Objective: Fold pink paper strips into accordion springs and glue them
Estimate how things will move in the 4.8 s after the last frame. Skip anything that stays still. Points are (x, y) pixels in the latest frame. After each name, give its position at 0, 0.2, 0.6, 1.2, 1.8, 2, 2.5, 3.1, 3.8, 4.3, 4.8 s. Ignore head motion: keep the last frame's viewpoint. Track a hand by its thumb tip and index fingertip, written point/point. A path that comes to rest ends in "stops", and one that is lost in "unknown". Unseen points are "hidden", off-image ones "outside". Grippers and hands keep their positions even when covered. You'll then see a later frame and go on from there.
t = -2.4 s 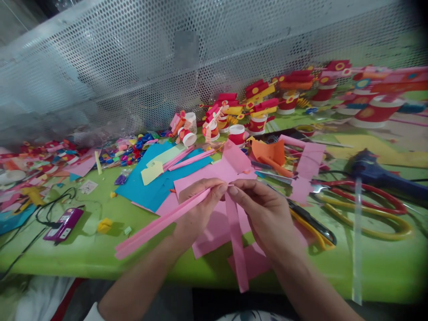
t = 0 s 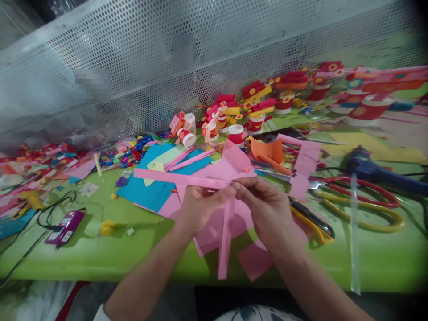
pink paper strip: (181, 179) (183, 171) (185, 175) (189, 173) (179, 170) (181, 173) (179, 179) (276, 253) (311, 220) (291, 179) (288, 179)
pink paper strip: (226, 235) (221, 233) (220, 233) (212, 233) (220, 236) (223, 237) (230, 242) (225, 234) (215, 236) (237, 235) (234, 236)
left hand: (233, 188)/(232, 186) (240, 196)/(236, 190) (233, 188)/(234, 186) (226, 181)/(228, 183) (229, 189)/(231, 186) (220, 187)/(227, 187) (229, 185)/(227, 186) (229, 184)/(230, 189) (218, 180)/(220, 188) (222, 180)/(225, 189) (227, 182)/(225, 189)
right hand: (231, 183)/(232, 184) (234, 182)/(236, 182) (231, 184)/(233, 184) (232, 181)/(230, 182) (231, 183)/(232, 185) (231, 182)/(232, 186) (230, 185)/(232, 188) (232, 185)/(234, 187) (221, 190)/(224, 182) (231, 183)/(230, 179) (229, 186)/(229, 178)

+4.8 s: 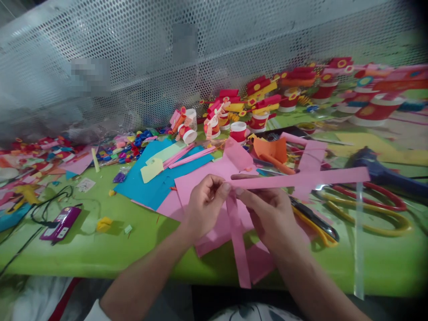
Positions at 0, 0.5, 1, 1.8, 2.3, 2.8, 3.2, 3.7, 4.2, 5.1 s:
pink paper strip: (298, 180) (295, 169) (295, 169) (313, 188) (263, 142) (257, 131) (265, 162) (208, 225) (214, 230) (219, 223)
pink paper strip: (237, 238) (245, 238) (249, 239) (227, 145) (188, 170) (186, 173) (185, 172) (185, 172) (186, 172) (180, 181)
left hand: (231, 181)/(229, 189) (230, 182)/(229, 188) (233, 184)/(232, 186) (227, 177)/(222, 182) (229, 186)/(229, 192) (226, 182)/(229, 185) (224, 180)/(226, 189) (224, 180)/(228, 189) (226, 179)/(228, 186) (231, 183)/(232, 185)
right hand: (233, 186)/(232, 178) (234, 185)/(236, 181) (234, 184)/(236, 179) (227, 187)/(227, 181) (228, 188)/(234, 196) (228, 187)/(230, 189) (227, 188)/(228, 189) (234, 185)/(228, 187) (229, 188)/(230, 182) (234, 187)/(234, 187)

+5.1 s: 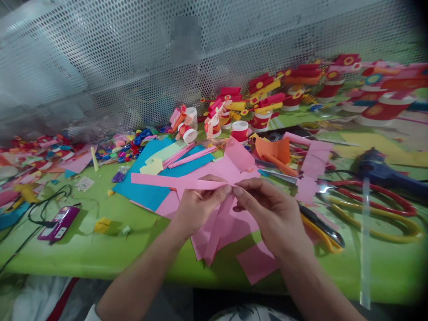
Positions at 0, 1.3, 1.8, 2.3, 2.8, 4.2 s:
pink paper strip: (219, 227) (205, 225) (200, 222) (202, 222) (206, 224) (192, 229)
pink paper strip: (179, 183) (197, 158) (192, 156) (186, 162) (245, 260) (264, 251)
left hand: (232, 186)/(233, 188) (236, 193)/(229, 177) (231, 192)/(232, 193) (222, 184)/(224, 187) (230, 189)/(227, 190) (221, 194)/(220, 200)
right hand: (234, 189)/(235, 189) (235, 184)/(236, 188) (232, 186)/(232, 189) (230, 189)/(230, 192) (230, 191)/(228, 194) (222, 202)/(226, 204)

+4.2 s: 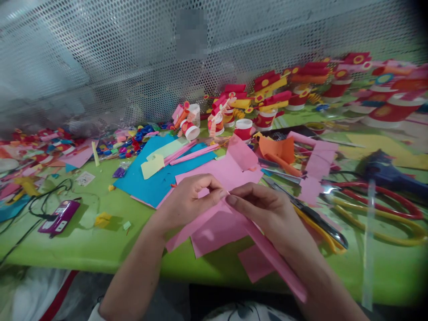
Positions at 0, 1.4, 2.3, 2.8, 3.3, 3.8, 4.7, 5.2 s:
pink paper strip: (194, 226) (165, 201) (202, 176) (199, 179) (194, 172) (195, 184) (320, 248) (306, 233)
pink paper strip: (267, 250) (246, 235) (243, 225) (239, 227) (216, 228) (223, 220) (225, 227) (219, 223)
left hand: (224, 191)/(223, 198) (228, 185)/(214, 197) (239, 204)/(228, 220) (240, 184)/(240, 182) (235, 183)/(237, 184) unknown
right hand: (226, 199)/(229, 202) (232, 190)/(235, 198) (248, 178)/(249, 185) (243, 181)/(243, 186) (239, 182)/(241, 183) (243, 182)/(245, 182) (239, 188)/(242, 186) (237, 189)/(240, 184)

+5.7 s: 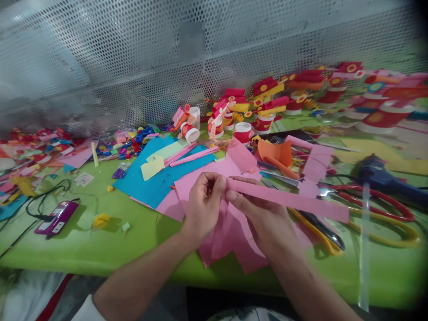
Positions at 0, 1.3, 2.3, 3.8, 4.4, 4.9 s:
pink paper strip: (288, 199) (291, 193) (281, 207) (246, 149) (244, 146) (247, 145)
pink paper strip: (219, 228) (236, 232) (210, 135) (195, 173) (197, 176) (193, 183)
left hand: (226, 176)/(225, 181) (232, 181)/(232, 186) (203, 161)/(201, 169) (230, 182)/(232, 187) (231, 184)/(233, 186) (228, 180)/(228, 184)
right hand: (228, 192)/(231, 179) (234, 187)/(234, 182) (242, 181)/(226, 194) (230, 190)/(233, 189) (233, 191)/(237, 184) (233, 190)/(236, 184)

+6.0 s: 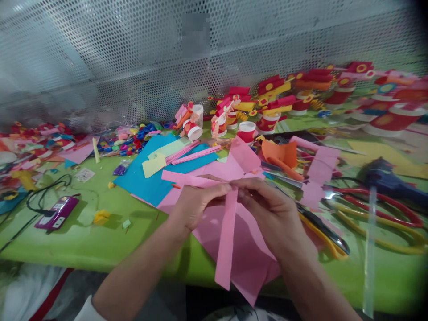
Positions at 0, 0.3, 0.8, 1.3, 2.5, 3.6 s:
pink paper strip: (227, 236) (222, 225) (225, 222) (228, 222) (222, 220) (225, 223)
left hand: (234, 184)/(231, 184) (232, 182)/(230, 181) (234, 186)/(237, 185) (241, 193)/(235, 177) (237, 188)/(237, 181) (238, 189)/(236, 184)
right hand: (238, 191)/(233, 184) (235, 191)/(236, 182) (239, 188)/(241, 189) (242, 185)/(243, 187) (238, 188)/(240, 185) (239, 188)/(239, 187)

